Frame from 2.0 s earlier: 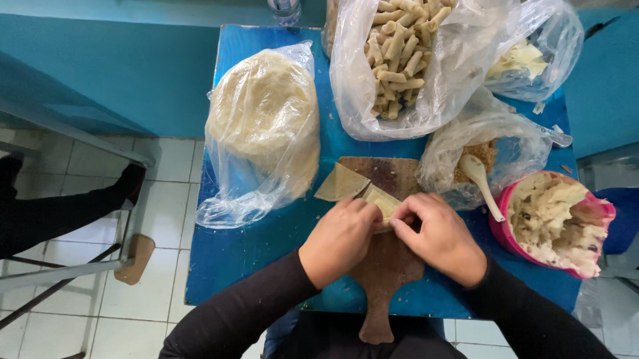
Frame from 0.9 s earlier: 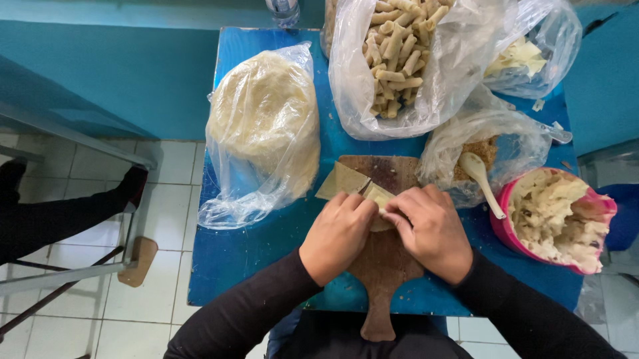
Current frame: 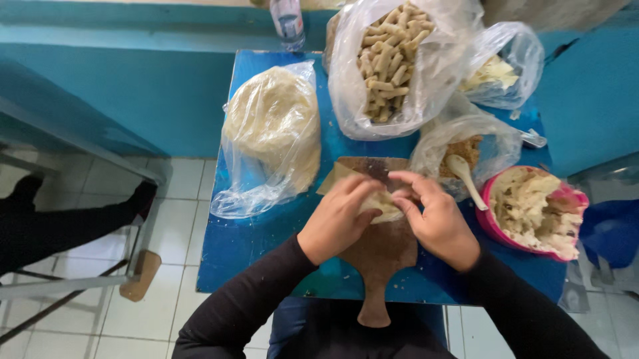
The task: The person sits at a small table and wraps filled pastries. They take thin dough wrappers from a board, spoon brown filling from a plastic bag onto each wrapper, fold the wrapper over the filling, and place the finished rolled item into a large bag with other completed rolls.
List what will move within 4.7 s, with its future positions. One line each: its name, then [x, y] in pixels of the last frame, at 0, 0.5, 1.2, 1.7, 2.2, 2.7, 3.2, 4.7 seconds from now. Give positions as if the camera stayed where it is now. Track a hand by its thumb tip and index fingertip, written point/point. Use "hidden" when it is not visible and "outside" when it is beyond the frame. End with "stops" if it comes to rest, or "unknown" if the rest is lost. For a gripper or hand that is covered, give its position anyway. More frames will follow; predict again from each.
thin dough wrapper: [385, 198] [405, 209] [399, 227] [404, 236] [409, 238] [410, 238] [413, 243] hidden
thin dough wrapper: [379, 212] [379, 212] [379, 212] [379, 212] [379, 212] [379, 212] [379, 212] [393, 209]
left hand: [375, 213]/[379, 191] [398, 216]/[401, 198] [398, 231]/[406, 224] [403, 238]/[411, 234] [404, 239]/[410, 240] [406, 237]/[408, 241] [408, 245]/[422, 235] [404, 223]/[413, 204]
right hand: [397, 201]/[392, 175] [466, 213]/[474, 195] [495, 250]/[507, 238] [499, 255]/[511, 243] [440, 267]/[418, 235] [472, 253]/[432, 234] [447, 263]/[425, 235] [461, 226]/[476, 207]

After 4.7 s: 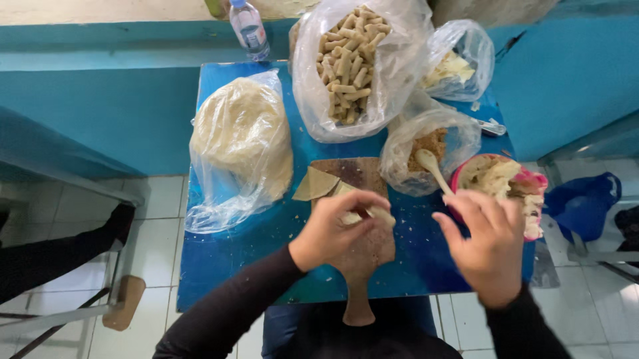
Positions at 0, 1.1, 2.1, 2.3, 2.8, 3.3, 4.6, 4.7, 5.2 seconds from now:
white plastic spoon: [435, 171] [442, 138] [466, 153] [445, 170] [368, 206] [450, 158] [435, 175] stops
left hand: [378, 220]/[385, 200] [343, 211]/[324, 205] [345, 212]/[338, 208] [345, 210]/[340, 197] [340, 209]/[338, 191] [348, 211]/[347, 191] [354, 218]/[359, 213] [352, 221]/[359, 214] [355, 217]/[355, 212]
right hand: [433, 218]/[444, 198] [439, 138]/[443, 127] [488, 144]/[490, 144] [474, 164]/[466, 163] [404, 231]/[385, 209] [462, 173]/[465, 164] [384, 208]/[378, 193] [399, 207]/[382, 192] [400, 215]/[374, 205]

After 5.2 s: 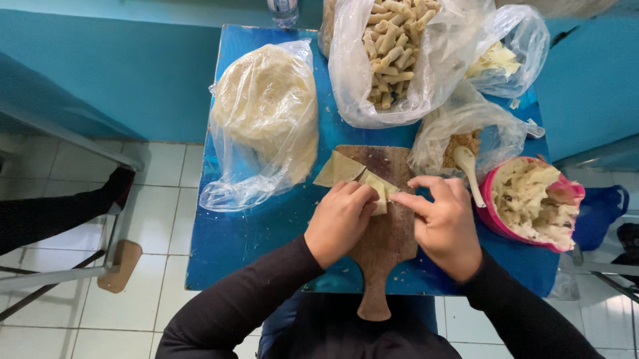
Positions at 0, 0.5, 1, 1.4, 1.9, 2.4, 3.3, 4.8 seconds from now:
white plastic spoon: [469, 172] [469, 172] [469, 172] [469, 172] [469, 172] [469, 172] [469, 172] [462, 156]
thin dough wrapper: [377, 192] [378, 192] [374, 186] [370, 185] [369, 186] [368, 182] [355, 174] hidden
thin dough wrapper: hidden hidden hidden [374, 198] [374, 198] [374, 198] [374, 198] [413, 204]
left hand: [373, 206]/[373, 201] [369, 212]/[372, 204] [370, 204]/[368, 201] [363, 199]/[365, 197] [362, 198]/[363, 196] [363, 202]/[364, 194] [349, 179]/[344, 179] [391, 203]/[397, 185]
right hand: [420, 209]/[395, 196] [398, 223]/[389, 206] [385, 204]/[387, 195] [386, 198]/[376, 192] [380, 195]/[378, 191] [380, 195]/[377, 190] [384, 191]/[368, 177] [465, 184]/[467, 169]

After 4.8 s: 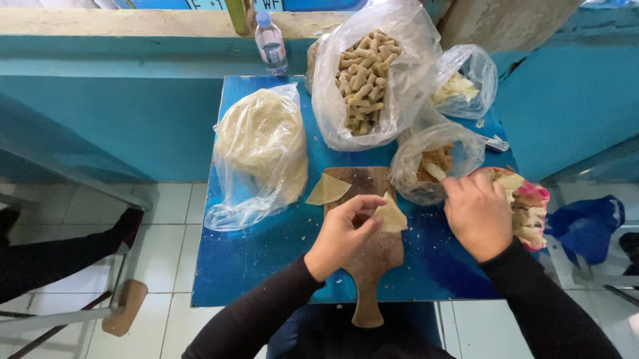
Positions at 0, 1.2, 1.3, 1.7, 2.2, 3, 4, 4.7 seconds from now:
white plastic spoon: [439, 175] [444, 190] [421, 205] [377, 230] [451, 169] [460, 179] stops
thin dough wrapper: [390, 215] [362, 233] [362, 233] [360, 233] [363, 232] stops
left hand: [379, 221]/[383, 204] [349, 238]/[347, 216] [346, 237]/[347, 217] [348, 239]/[345, 216] [349, 238]/[348, 216] [345, 244]/[344, 227] stops
right hand: [447, 200]/[446, 186] [471, 187]/[468, 188] [449, 202]/[444, 199] [414, 251]/[398, 232] [472, 185]/[469, 180] [516, 249]/[492, 241] [528, 270]/[529, 250] [534, 268]/[545, 257]

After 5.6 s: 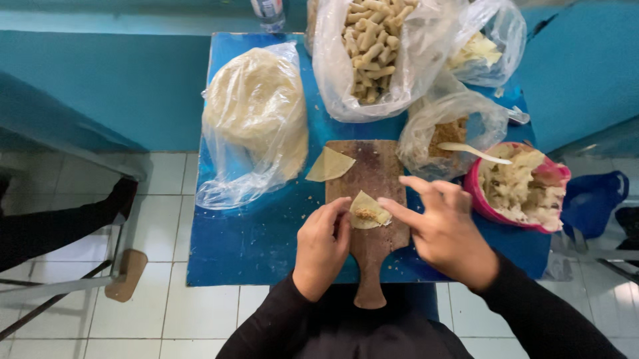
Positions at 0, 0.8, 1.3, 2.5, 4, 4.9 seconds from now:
left hand: [347, 217]/[347, 199] [350, 215]/[349, 199] [348, 216]/[347, 200] [357, 228]/[362, 214] [349, 220]/[356, 215] [349, 228]/[354, 219]
right hand: [417, 226]/[382, 202] [396, 202]/[366, 184] [415, 217]/[376, 197] [373, 218]/[373, 210] stops

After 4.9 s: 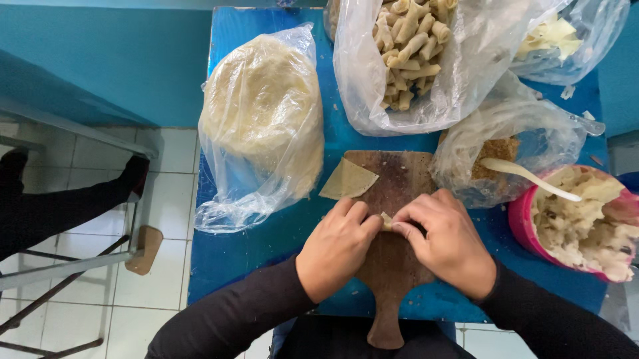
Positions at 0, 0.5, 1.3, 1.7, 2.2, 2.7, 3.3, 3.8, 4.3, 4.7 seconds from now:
thin dough wrapper: [386, 222] [389, 220] [383, 213] [385, 201] [388, 192] [383, 196] [385, 190] [513, 83] hidden hidden
thin dough wrapper: [347, 179] [347, 179] [347, 179] [347, 179] [347, 179] [347, 179] [347, 179] [362, 170] [409, 205] [417, 224]
left hand: [367, 237]/[373, 229] [366, 237]/[371, 229] [368, 231]/[373, 210] [360, 210]/[381, 171] [377, 198]/[380, 158] [380, 200]/[382, 164] [384, 192]/[387, 162] [370, 184]/[363, 168] [388, 223]/[407, 204] [398, 223]/[402, 204]
right hand: [398, 226]/[398, 222] [398, 228]/[394, 219] [409, 235]/[389, 209] [405, 208]/[393, 181] [403, 201]/[401, 177] [402, 208]/[394, 191] [403, 203]/[397, 181] [485, 115]/[537, 96] [581, 223]/[604, 192] [593, 264]/[597, 250]

